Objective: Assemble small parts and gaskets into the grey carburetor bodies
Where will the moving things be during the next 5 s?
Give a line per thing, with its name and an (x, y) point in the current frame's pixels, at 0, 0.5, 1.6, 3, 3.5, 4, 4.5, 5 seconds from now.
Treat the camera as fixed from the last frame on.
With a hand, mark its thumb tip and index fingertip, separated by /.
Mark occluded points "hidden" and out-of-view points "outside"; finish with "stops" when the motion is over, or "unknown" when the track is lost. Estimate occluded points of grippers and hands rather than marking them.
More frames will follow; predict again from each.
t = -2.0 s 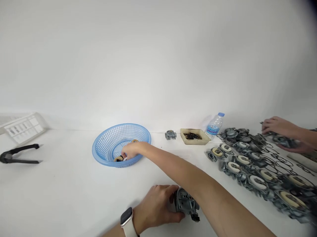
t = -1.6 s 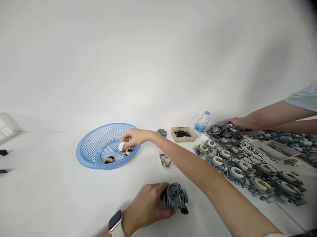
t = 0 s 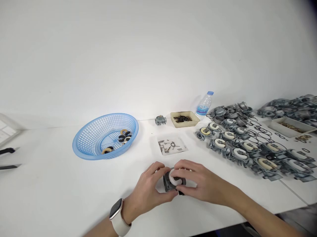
small metal hinge pin: hidden hidden hidden hidden hidden (179, 158) (176, 167) (176, 168)
left hand: (174, 192)/(174, 171) (172, 186)/(173, 170) (174, 185)/(175, 171) (175, 186)/(175, 172) (175, 185)/(174, 172) (174, 184)/(175, 170) (175, 183)/(174, 170) (176, 182)/(174, 170)
right hand: (179, 182)/(173, 179) (179, 182)/(172, 175) (162, 146)/(161, 144) (158, 147)/(160, 144) (169, 145)/(166, 144) (181, 161)/(180, 162) (177, 167)/(177, 168) (177, 167)/(176, 169)

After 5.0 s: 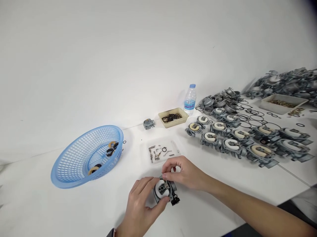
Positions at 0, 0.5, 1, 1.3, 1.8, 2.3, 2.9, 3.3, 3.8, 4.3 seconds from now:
left hand: (165, 193)/(161, 180) (165, 194)/(161, 181) (163, 194)/(162, 181) (163, 194)/(163, 181) (163, 194)/(162, 179) (166, 192)/(162, 181) (166, 192)/(161, 181) (170, 198)/(162, 179) (170, 198)/(164, 179) (165, 195)/(164, 179)
right hand: (162, 177)/(163, 178) (162, 176)/(162, 177) (162, 176)/(162, 178) (162, 180)/(162, 177) (168, 196)/(163, 178) (171, 193)/(164, 180) (170, 191)/(164, 183) (170, 191)/(165, 184) (172, 188)/(167, 184) (173, 191)/(164, 181)

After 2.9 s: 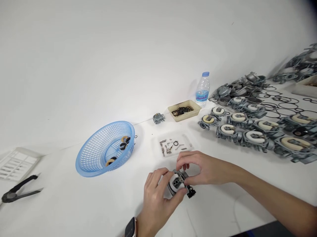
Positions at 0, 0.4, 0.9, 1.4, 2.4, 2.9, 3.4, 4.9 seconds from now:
grey carburetor body: (180, 184) (179, 184) (180, 184) (180, 183) (179, 182) (179, 183) (179, 183) (174, 169)
white horseshoe-shaped float: (176, 182) (176, 182) (177, 181) (176, 182) (176, 181) (176, 181) (175, 181) (173, 167)
left hand: (181, 185)/(176, 174) (186, 191)/(176, 172) (186, 191)/(178, 172) (180, 188)/(178, 172) (180, 186)/(179, 174) (182, 189)/(177, 173) (183, 193)/(176, 170) (180, 179)/(170, 158)
right hand: (186, 184)/(178, 176) (186, 184)/(180, 177) (187, 181)/(182, 177) (189, 184)/(179, 175) (188, 181)/(181, 178) (188, 183)/(180, 178) (189, 163)/(180, 161) (182, 169)/(178, 163)

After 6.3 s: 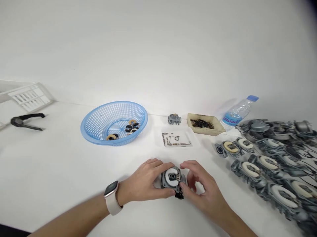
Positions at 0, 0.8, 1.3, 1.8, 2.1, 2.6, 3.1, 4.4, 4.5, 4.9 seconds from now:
blue plastic basket: (114, 123) (114, 123) (116, 123) (132, 119) (136, 120) (139, 122) (139, 122) (141, 124) stops
left hand: (174, 195)/(177, 168) (177, 185)/(172, 157) (135, 138)/(144, 139) (147, 147)/(156, 150) (148, 148)/(158, 152) (149, 149)/(160, 153) stops

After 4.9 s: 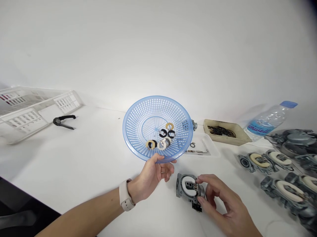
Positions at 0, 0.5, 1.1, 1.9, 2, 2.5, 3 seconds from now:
grey carburetor body: (190, 188) (190, 189) (191, 189) (192, 189) (192, 190) (191, 189) (200, 196)
white horseshoe-shaped float: (189, 186) (189, 185) (190, 186) (190, 186) (190, 187) (190, 186) (199, 194)
blue plastic basket: (158, 129) (157, 129) (154, 129) (141, 124) stops
left hand: (164, 155)/(176, 162) (164, 155)/(175, 162) (163, 152)/(173, 157) (159, 137)/(167, 147) (175, 161)/(175, 157) (181, 205)/(188, 177) (175, 179)/(180, 166)
right hand: (202, 194)/(199, 179) (203, 194)/(198, 179) (202, 195)/(196, 182) (203, 196)/(197, 181) (203, 196)/(198, 182) (198, 199)/(194, 174) (201, 215)/(196, 186)

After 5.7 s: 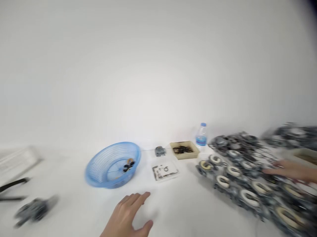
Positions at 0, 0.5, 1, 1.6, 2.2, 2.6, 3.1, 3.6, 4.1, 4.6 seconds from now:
grey carburetor body: (33, 211) (32, 209) (95, 233) (164, 207) (157, 209) (154, 210) (155, 211) (156, 209) (157, 207) (162, 208)
cream horseshoe-shaped float: hidden hidden hidden hidden hidden hidden hidden (119, 164) (148, 170) (166, 197)
left hand: (146, 221)/(150, 196) (51, 198)/(48, 192) outside/(116, 196) outside/(167, 190) (174, 226)/(167, 194) (171, 224)/(166, 193) (171, 223)/(166, 196) (171, 223)/(166, 202) (172, 223)/(166, 196) (173, 228)/(168, 201)

